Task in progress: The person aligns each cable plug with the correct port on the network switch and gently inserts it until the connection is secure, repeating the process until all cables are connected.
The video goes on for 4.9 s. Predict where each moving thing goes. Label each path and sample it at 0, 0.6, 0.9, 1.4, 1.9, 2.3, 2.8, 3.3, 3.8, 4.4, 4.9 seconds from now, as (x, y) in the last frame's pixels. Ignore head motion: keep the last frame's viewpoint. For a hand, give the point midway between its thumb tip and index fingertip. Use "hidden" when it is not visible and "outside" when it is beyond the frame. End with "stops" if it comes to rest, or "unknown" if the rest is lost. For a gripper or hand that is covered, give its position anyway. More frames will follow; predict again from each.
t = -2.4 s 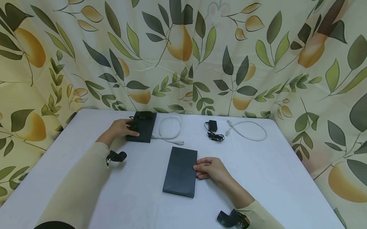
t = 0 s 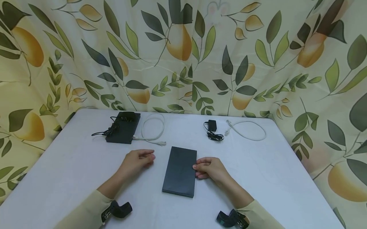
black network switch: (180, 172) (180, 171) (180, 170) (181, 164) (182, 156) stops
left hand: (161, 154) (177, 167) (177, 166) (178, 160) (179, 153) (178, 152) (177, 157) (177, 156) (175, 159) (172, 161) (168, 154)
right hand: (200, 165) (200, 165) (200, 164) (201, 158) (200, 151) (200, 149) (202, 150) (207, 142) (204, 141) (206, 143) (210, 150)

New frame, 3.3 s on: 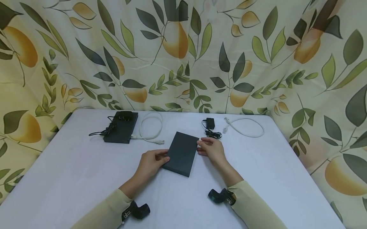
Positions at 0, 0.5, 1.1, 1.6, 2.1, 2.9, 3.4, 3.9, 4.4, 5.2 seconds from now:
black network switch: (181, 154) (180, 154) (180, 153) (182, 153) (182, 153) (182, 153) (185, 152) (185, 150) (184, 147) (183, 139)
left hand: (176, 154) (173, 158) (170, 160) (166, 153) (166, 153) (171, 159) (171, 151) (173, 147) (173, 144) (172, 136)
right hand: (205, 141) (202, 140) (204, 141) (208, 148) (206, 142) (205, 143) (209, 149) (210, 150) (209, 147) (207, 139)

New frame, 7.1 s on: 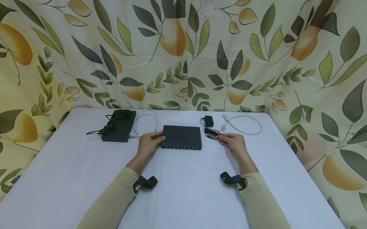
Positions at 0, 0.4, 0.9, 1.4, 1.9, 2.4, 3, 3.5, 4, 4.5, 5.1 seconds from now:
black power adapter with cord: (210, 128) (211, 130) (212, 132) (212, 136) stops
right hand: (226, 135) (227, 140) (228, 145) (227, 151) (226, 156) (226, 156) (226, 156) (217, 154) (216, 156) stops

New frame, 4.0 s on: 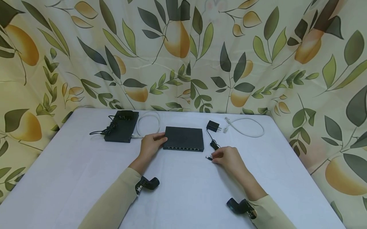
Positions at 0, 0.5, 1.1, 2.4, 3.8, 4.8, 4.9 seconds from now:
right hand: (218, 158) (218, 155) (216, 157) (208, 156) (208, 152) stops

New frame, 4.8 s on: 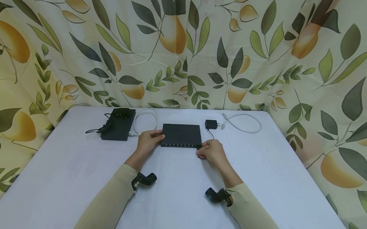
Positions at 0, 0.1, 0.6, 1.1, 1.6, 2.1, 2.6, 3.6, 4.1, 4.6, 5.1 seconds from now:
white ethernet cable: (243, 123) (243, 123) (243, 123) (243, 123) (243, 123) (243, 123) (242, 124) (243, 132) (244, 137) (244, 143) (243, 147)
right hand: (205, 149) (206, 149) (205, 145) (205, 143) (219, 123) (238, 114) (236, 121) (238, 128) (237, 131) (233, 136) (229, 140)

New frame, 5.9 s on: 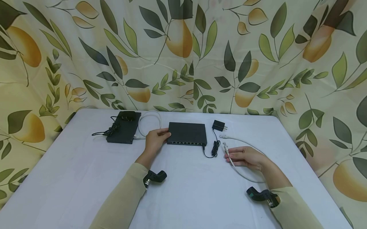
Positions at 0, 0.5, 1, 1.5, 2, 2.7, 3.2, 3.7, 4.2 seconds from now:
white ethernet cable: (248, 160) (249, 165) (247, 166) (244, 170) (237, 173) (229, 174) (223, 172) (219, 170) (216, 167)
right hand: (233, 153) (232, 158) (229, 161) (223, 161) (216, 165) (208, 164) (201, 162) (198, 160) (195, 158)

